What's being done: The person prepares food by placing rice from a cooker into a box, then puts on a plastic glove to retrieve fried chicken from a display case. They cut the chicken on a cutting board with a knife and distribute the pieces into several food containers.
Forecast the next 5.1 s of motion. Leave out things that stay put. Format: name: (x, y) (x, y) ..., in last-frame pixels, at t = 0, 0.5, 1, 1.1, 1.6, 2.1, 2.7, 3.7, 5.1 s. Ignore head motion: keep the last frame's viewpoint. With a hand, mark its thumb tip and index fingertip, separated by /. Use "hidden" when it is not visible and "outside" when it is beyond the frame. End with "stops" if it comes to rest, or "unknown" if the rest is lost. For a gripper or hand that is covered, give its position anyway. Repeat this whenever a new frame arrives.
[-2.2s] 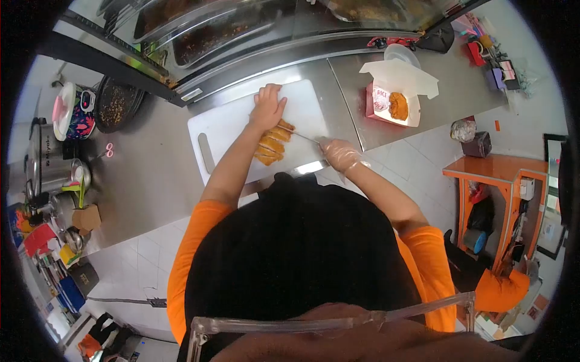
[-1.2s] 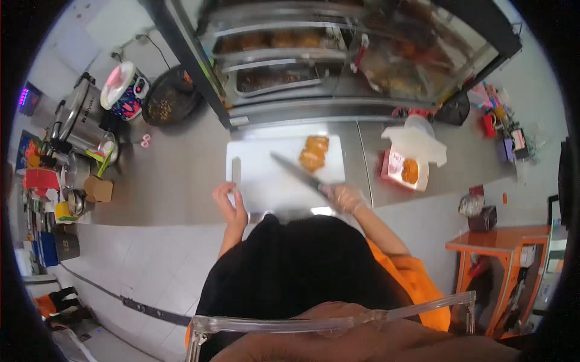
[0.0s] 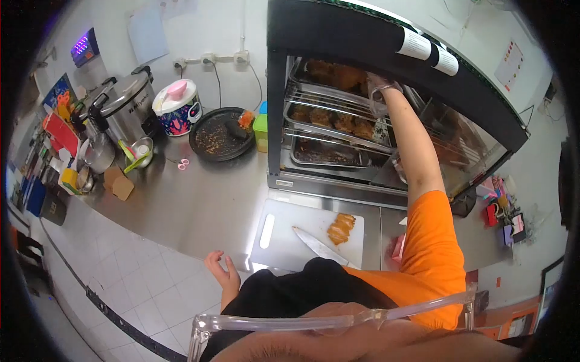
large kitchen knife with white handle: (323, 249) (323, 249) (323, 249) (324, 251) (327, 255) (320, 260) (316, 260) (330, 255) (309, 267)
fried chicken fillet: hidden (348, 81) (311, 199) (301, 235) (307, 251) stops
left hand: (227, 258)/(222, 253) (235, 257)/(230, 253) (232, 259)/(228, 255) (234, 258)/(230, 253) (255, 253)/(252, 248) (305, 224)/(305, 218) (318, 225)/(319, 220) (331, 218)/(331, 214) (312, 231)/(312, 225)
right hand: (363, 57)/(371, 51) (352, 71)/(362, 62) (326, 194)/(328, 182) (310, 228)/(311, 220) (347, 270)/(348, 261) (336, 274)/(338, 271) (332, 276)/(332, 275) (342, 269)/(343, 268) (322, 282)/(324, 281)

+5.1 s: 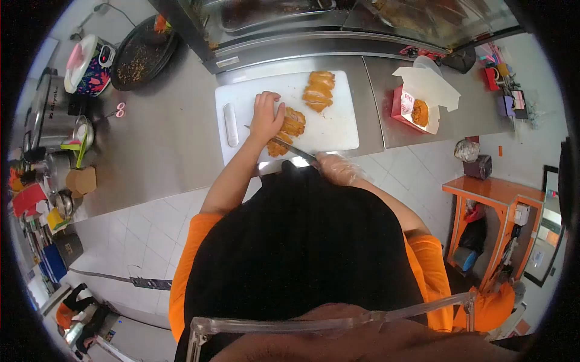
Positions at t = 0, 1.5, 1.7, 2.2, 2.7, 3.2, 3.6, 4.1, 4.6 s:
large kitchen knife with white handle: (295, 149) (321, 92) (337, 100) (367, 128) (367, 128) (367, 128) (367, 128) (362, 105) (343, 122)
fried chicken fillet: (286, 131) (276, 94) stops
fried chicken fillet: hidden hidden hidden hidden hidden (295, 96) (303, 141) (306, 134) (309, 127)
left hand: (282, 106)/(279, 98) (283, 112)/(273, 107) (277, 123)/(267, 117) (211, 164)/(213, 161) (193, 196)/(195, 192) (203, 164)/(206, 159) (249, 153)/(246, 147) (296, 150)/(290, 137) (303, 119)/(296, 110)
right hand: (315, 164)/(318, 162) (335, 113)/(338, 117) (353, 120)/(356, 122) unknown

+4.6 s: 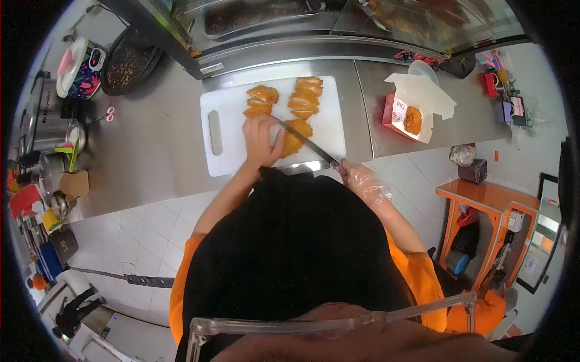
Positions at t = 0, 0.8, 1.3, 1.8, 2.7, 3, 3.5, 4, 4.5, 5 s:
large kitchen knife with white handle: (315, 148) (321, 155) (312, 163) (309, 172) (334, 156) (351, 158) (331, 148) (347, 118) (344, 136) (344, 136)
left hand: (285, 131)/(277, 122) (298, 111)/(296, 99) (289, 117)/(285, 105) (286, 126)/(282, 115) (306, 105)/(302, 95) (316, 100)/(313, 90) (319, 103)/(316, 91) (269, 168)/(259, 153) (241, 222)/(232, 219) (237, 281)/(240, 280)
right hand: (339, 169)/(345, 168) (336, 167)/(338, 162) (328, 176)/(334, 170) (320, 180)/(321, 172) (341, 163)/(343, 161) (357, 165)/(357, 164) (339, 159)/(342, 156) (356, 134)/(361, 140) (261, 185)/(251, 171) (152, 250)/(146, 244)

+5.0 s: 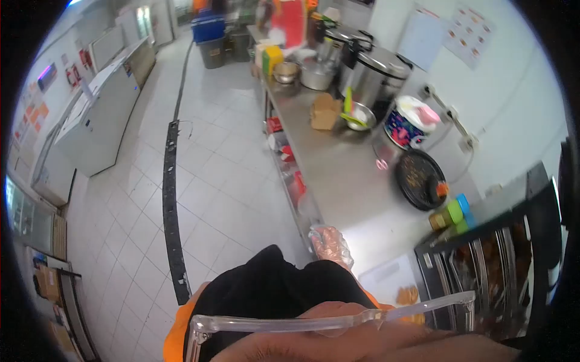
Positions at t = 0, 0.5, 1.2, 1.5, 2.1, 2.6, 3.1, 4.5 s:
green and orange paper food box: (270, 60) (270, 60) (270, 60) (270, 60) (271, 56) (297, 43) (277, 137) (392, 259)
left hand: (220, 291)/(217, 291) (216, 199)/(215, 202) (215, 105)/(214, 108) (237, 67)/(238, 68) (258, 54)/(260, 50) (260, 50)/(262, 45) (280, 119)/(282, 134) (380, 221)/(386, 208)
right hand: (315, 238)/(318, 229) (282, 136)/(291, 130) (256, 40)/(258, 33) (258, 45)/(261, 36) (263, 38)/(266, 31) (288, 30)/(296, 25) (257, 111)/(271, 112) (382, 319)/(412, 320)

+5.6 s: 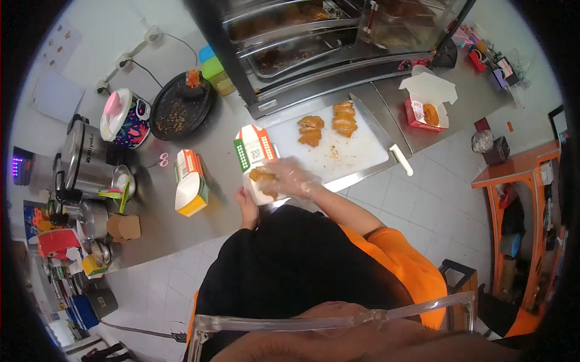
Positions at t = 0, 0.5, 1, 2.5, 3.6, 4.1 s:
fried chicken fillet: (311, 130) (311, 130) (311, 130) (305, 132) (213, 185) (213, 185)
fried chicken fillet: (266, 180) (246, 182) stops
green and orange paper food box: (260, 163) (240, 168) stops
green and orange paper food box: (190, 183) (188, 183) (185, 196) (206, 168) stops
green and orange paper food box: hidden hidden hidden (168, 214) (176, 214) (167, 190)
left hand: (246, 188)/(241, 185) (178, 202)/(167, 205) (211, 222)/(196, 218) (182, 228)/(177, 222) (192, 240)/(172, 231) (185, 245)/(161, 238)
right hand: (271, 182)/(273, 161) (226, 162)/(227, 153) (198, 191)/(196, 187) (303, 142)/(299, 123) (172, 208)/(169, 199) (170, 195)/(172, 190)

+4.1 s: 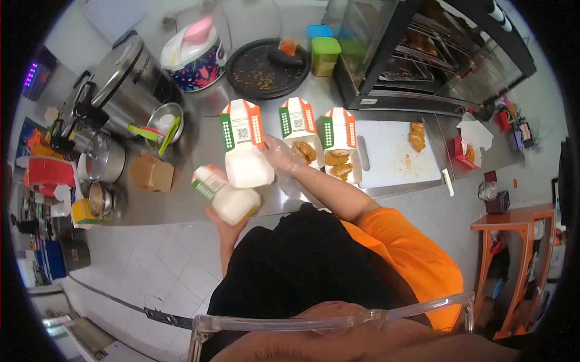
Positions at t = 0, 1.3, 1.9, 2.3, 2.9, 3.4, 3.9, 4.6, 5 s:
large kitchen knife with white handle: (440, 156) (440, 156) (440, 156) (440, 156) (436, 156) (438, 158) (439, 155) (442, 164) (380, 123)
white plastic cutting board: (395, 153) (395, 153) (395, 153) (395, 153) (401, 155) (393, 153) (390, 152) (391, 179) (320, 135)
fried chicken fillet: (417, 137) (412, 140) (247, 155) (253, 172) stops
green and orange paper food box: (246, 144) (250, 157) stops
green and orange paper food box: (225, 195) (217, 210) (211, 199) (206, 187) stops
left hand: (248, 213)/(219, 197) (262, 217)/(215, 227) (244, 216)/(206, 207) (230, 223)/(202, 198) (374, 169)/(365, 158) (361, 160)/(353, 156) (357, 158)/(349, 150) (355, 208)/(353, 200) (278, 194)/(269, 189)
right hand: (258, 148)/(257, 145) (414, 146)/(415, 130) (248, 167)/(244, 147) (311, 154)/(309, 137) (443, 177)/(446, 170) (441, 181)/(445, 170) (443, 181)/(445, 173) (459, 190)/(456, 179) (414, 148)/(406, 129)

